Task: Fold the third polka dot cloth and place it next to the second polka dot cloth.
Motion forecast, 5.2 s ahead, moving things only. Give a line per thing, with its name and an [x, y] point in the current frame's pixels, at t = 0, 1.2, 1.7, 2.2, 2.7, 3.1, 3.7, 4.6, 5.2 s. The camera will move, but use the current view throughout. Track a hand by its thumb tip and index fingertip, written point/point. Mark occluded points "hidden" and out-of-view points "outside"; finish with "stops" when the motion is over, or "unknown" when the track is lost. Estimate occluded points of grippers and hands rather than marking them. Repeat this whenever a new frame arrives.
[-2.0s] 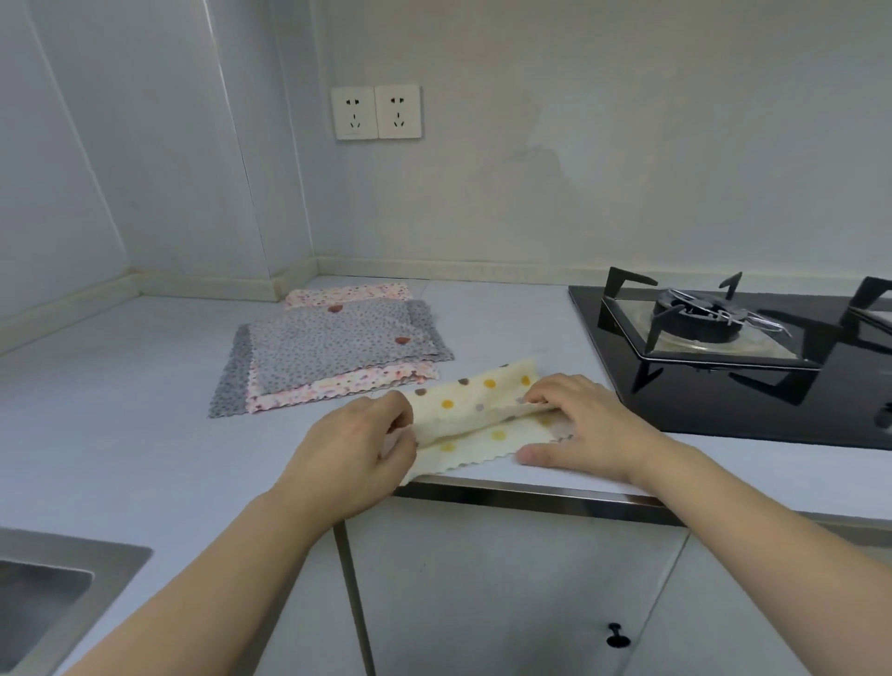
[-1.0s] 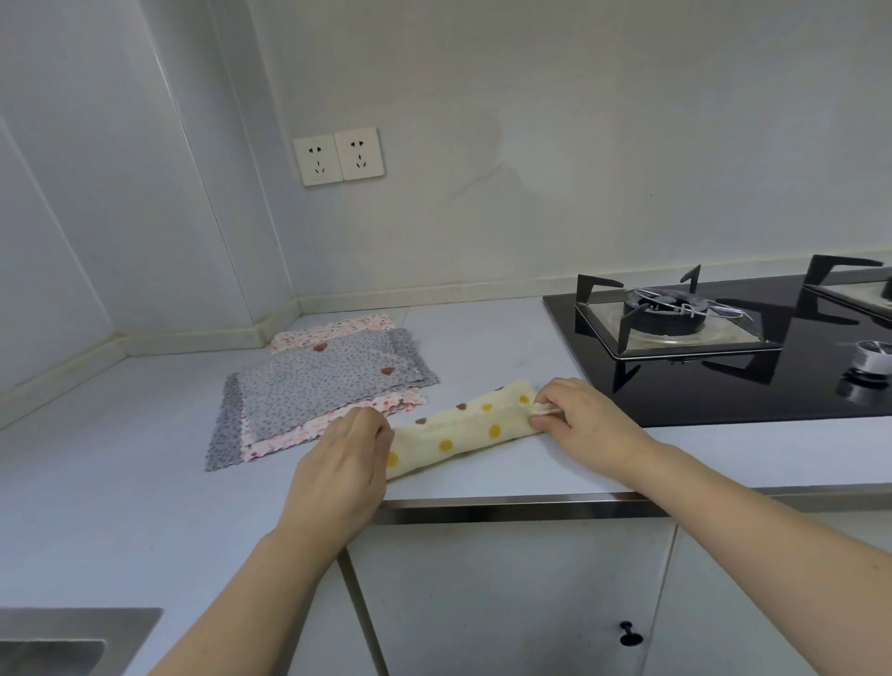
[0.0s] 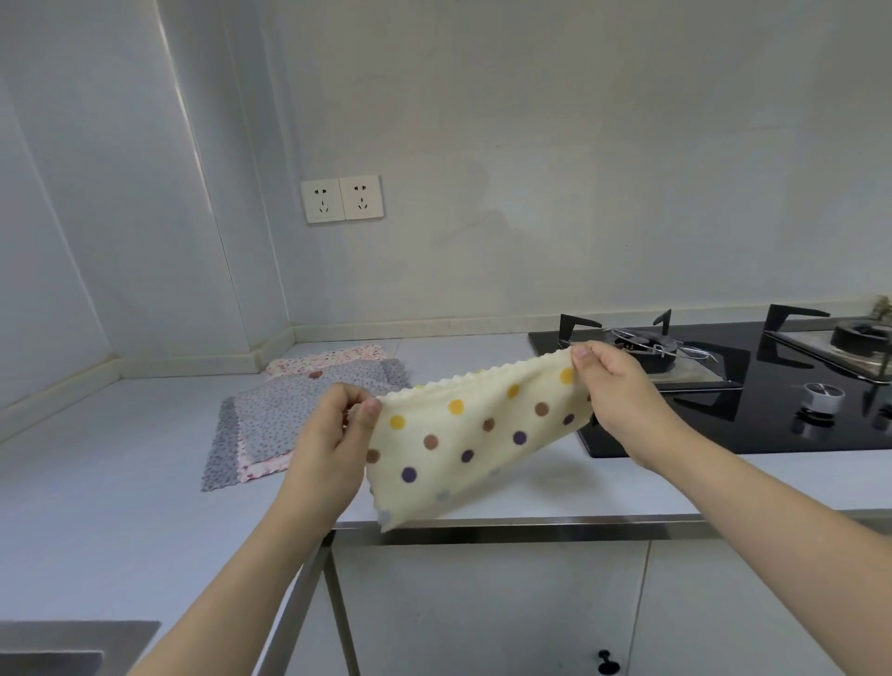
cream polka dot cloth: [474, 432] [448, 461] [432, 411] [457, 450] [471, 441] [446, 447] [460, 452] stops
left hand: [373, 399]/[375, 416] [367, 456]/[374, 457] [367, 429]/[362, 430] [381, 448]/[379, 426] [445, 472]/[448, 481] [514, 444]/[507, 427] [542, 452]/[534, 446] [384, 447]/[380, 452] [377, 454]/[388, 452]
right hand: [578, 342]/[557, 365] [491, 414]/[526, 405] [483, 332]/[485, 347] [495, 403]/[505, 406] [517, 403]/[523, 413] [511, 408]/[518, 417] [516, 413]/[520, 417] [508, 384]/[524, 400] [507, 384]/[526, 401]

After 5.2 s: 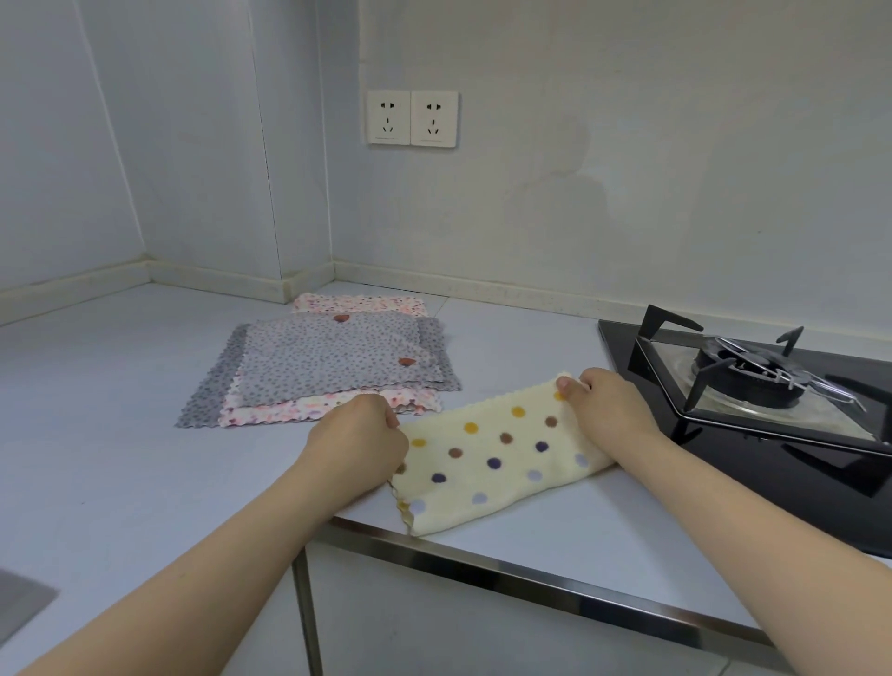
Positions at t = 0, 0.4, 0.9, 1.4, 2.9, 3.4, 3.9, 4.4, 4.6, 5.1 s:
cream polka dot cloth: [495, 454] [499, 456] [508, 447] [493, 450] [511, 466] [516, 525] [519, 463] [537, 465] [555, 468] [544, 474]
left hand: [383, 431]/[397, 432] [389, 416]/[398, 426] [502, 450]/[498, 424] [518, 488]/[474, 419] [399, 504]/[427, 489] [438, 509]/[435, 522] [495, 401]/[495, 412] [530, 421]/[518, 405] [589, 522]/[541, 488] [530, 514]/[521, 469]
right hand: [565, 379]/[586, 406] [564, 381]/[571, 399] [549, 381]/[561, 386] [525, 427]/[533, 398] [475, 583]/[493, 571] [566, 535]/[546, 544] [584, 430]/[578, 440] [589, 442]/[589, 448] [604, 467]/[599, 467] [607, 472]/[606, 471]

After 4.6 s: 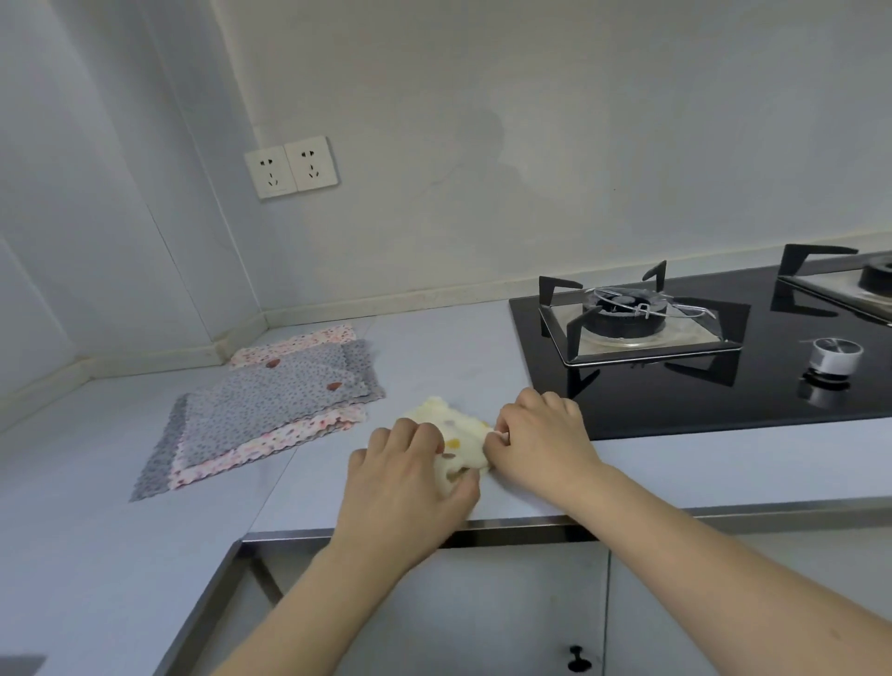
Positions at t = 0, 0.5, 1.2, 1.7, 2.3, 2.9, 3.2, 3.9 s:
cream polka dot cloth: [452, 439] [448, 445] [446, 459] [449, 454] [461, 443] [474, 447] [456, 417] [549, 273]
left hand: [469, 473]/[441, 458] [437, 482]/[431, 449] [456, 488]/[441, 468] [468, 482]/[433, 465] [432, 387]/[431, 410] [434, 388]/[434, 402] [404, 359]/[410, 374] [484, 216]/[488, 229]
right hand: [494, 427]/[498, 428] [495, 430]/[504, 429] [494, 433]/[493, 421] [485, 433]/[498, 435] [497, 407]/[510, 367] [512, 393]/[510, 406] [478, 374]/[472, 392] [577, 193]/[579, 221]

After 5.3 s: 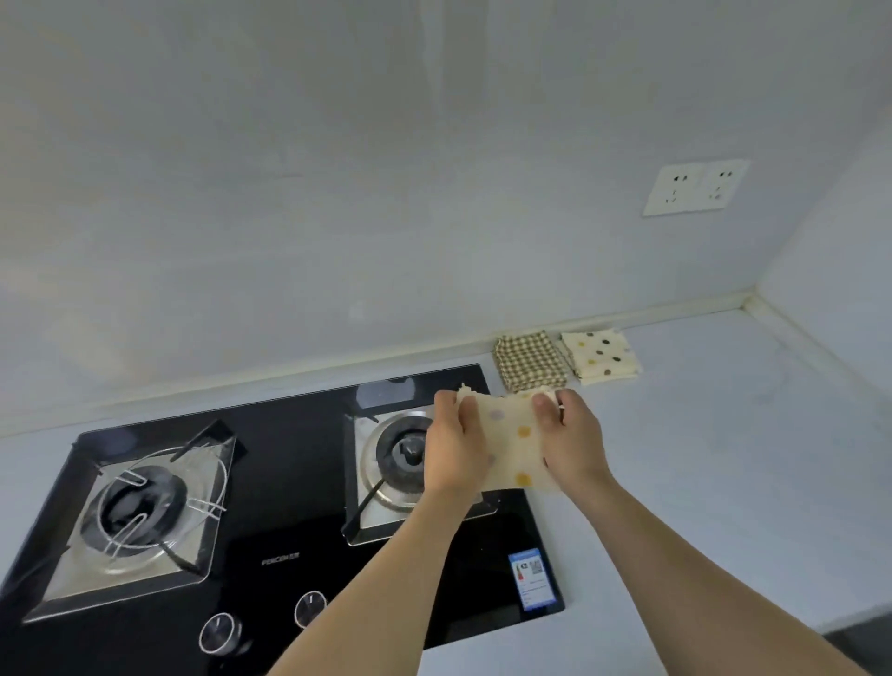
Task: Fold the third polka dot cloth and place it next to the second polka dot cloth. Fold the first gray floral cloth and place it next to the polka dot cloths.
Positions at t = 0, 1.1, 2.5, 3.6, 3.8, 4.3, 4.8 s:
cream polka dot cloth: [510, 439] [600, 350] [600, 350] hidden hidden hidden hidden
left hand: [465, 399]/[469, 409] [576, 353]/[578, 358] [135, 536]/[136, 493] outside outside outside outside
right hand: [540, 391]/[540, 412] [644, 364]/[647, 348] [223, 499]/[226, 449] outside outside outside outside

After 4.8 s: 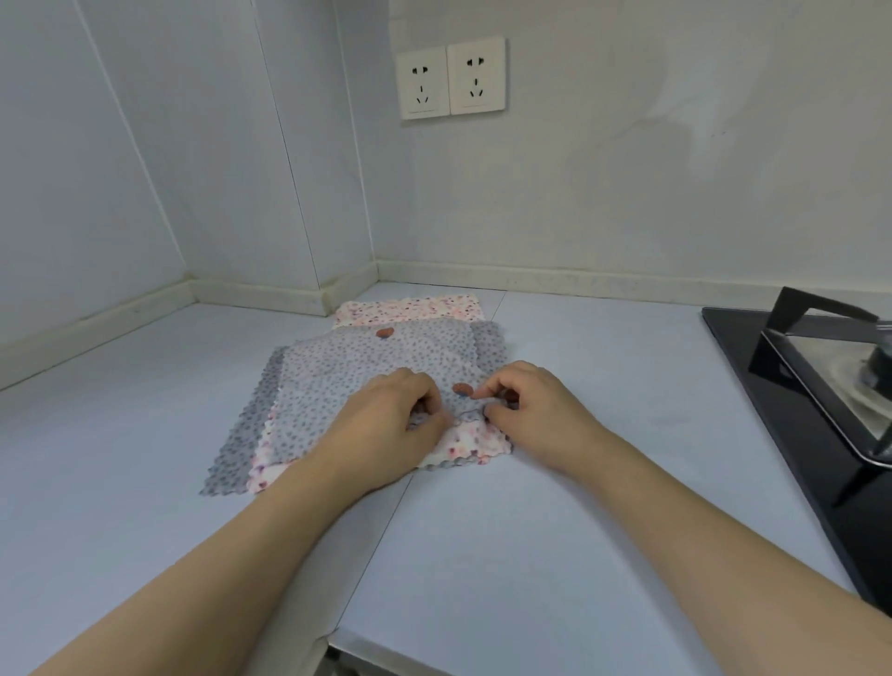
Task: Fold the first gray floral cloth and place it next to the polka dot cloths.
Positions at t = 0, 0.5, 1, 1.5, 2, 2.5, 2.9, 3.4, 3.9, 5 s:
gray floral cloth: [374, 367] [391, 353] [429, 359] [657, 536] [606, 507] [577, 524] [574, 520] [624, 561] [659, 545] [586, 528]
left hand: [447, 412]/[437, 413] [449, 386]/[440, 389] [430, 372]/[437, 386] [487, 268]/[514, 293] [453, 328]/[484, 336] [471, 598]/[513, 594] [482, 555]/[474, 562] [533, 619]/[494, 547] [502, 523]/[502, 567] [437, 459]/[410, 518]
right hand: [487, 405]/[476, 399] [505, 356]/[509, 381] [514, 361]/[507, 372] unknown

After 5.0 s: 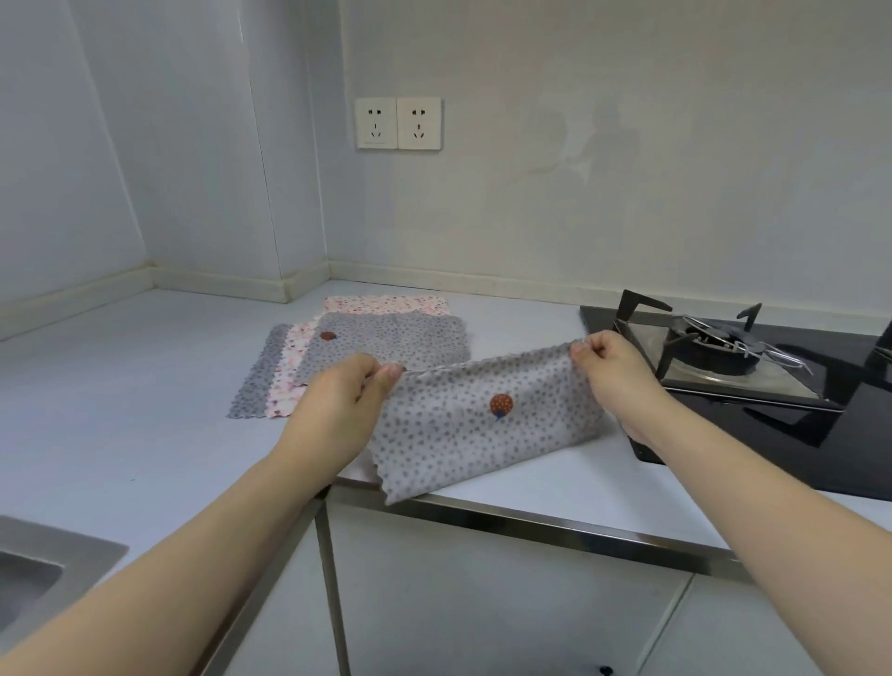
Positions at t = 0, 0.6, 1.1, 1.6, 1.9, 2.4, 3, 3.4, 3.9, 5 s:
gray floral cloth: [485, 418] [468, 425] [477, 422] [473, 427] [470, 418] [507, 441] [528, 453] [514, 416] [513, 421] [521, 415]
left hand: [395, 359]/[377, 398] [389, 387]/[371, 410] [460, 444]/[463, 410] [403, 416]/[411, 415] [390, 408]/[383, 422] [413, 455]/[405, 459] [467, 528]/[480, 488] [492, 365]/[491, 368] [491, 368]/[488, 357] [533, 442]/[517, 435]
right hand: [573, 338]/[572, 354] [531, 352]/[544, 331] [493, 397]/[501, 373] [495, 396]/[506, 367] [461, 478]/[458, 437] [495, 514]/[490, 516] [540, 485]/[525, 483] [567, 370]/[553, 381] [561, 384]/[550, 389] [567, 412]/[544, 380]

